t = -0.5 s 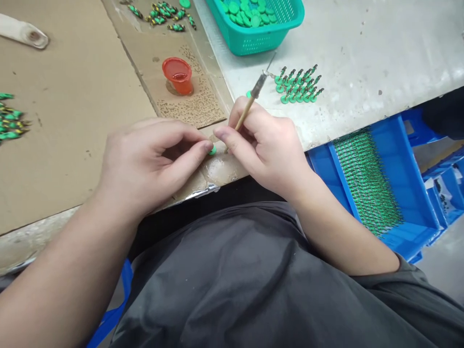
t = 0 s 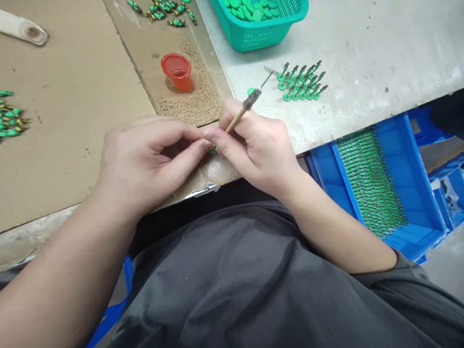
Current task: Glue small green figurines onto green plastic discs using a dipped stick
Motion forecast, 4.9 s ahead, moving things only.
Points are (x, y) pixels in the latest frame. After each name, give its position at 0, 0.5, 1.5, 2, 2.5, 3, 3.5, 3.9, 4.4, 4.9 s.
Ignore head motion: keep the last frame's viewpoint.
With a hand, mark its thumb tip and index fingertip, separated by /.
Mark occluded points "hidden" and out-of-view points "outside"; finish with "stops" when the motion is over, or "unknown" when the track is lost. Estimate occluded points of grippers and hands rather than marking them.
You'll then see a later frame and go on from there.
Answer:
wooden glue stick with metal tip: (245, 106) (239, 106) (232, 76) (215, 80) (278, 76) (273, 96) (238, 108) (211, 101) (257, 91) (249, 122)
left hand: (208, 140)/(207, 146) (208, 140)/(208, 144) (209, 138)/(203, 145) (204, 140)/(205, 143) (198, 138)/(201, 145) (201, 147)/(204, 139) (206, 151)/(203, 152) (207, 147)/(195, 159) (206, 151)/(206, 150) (207, 146)/(207, 152)
right hand: (203, 127)/(202, 130) (197, 130)/(205, 136) (193, 116)/(213, 139) (188, 131)/(202, 146) (231, 91)/(242, 121) (228, 114)/(240, 140) (205, 128)/(207, 144) (187, 129)/(195, 143) (212, 115)/(235, 143) (208, 135)/(220, 153)

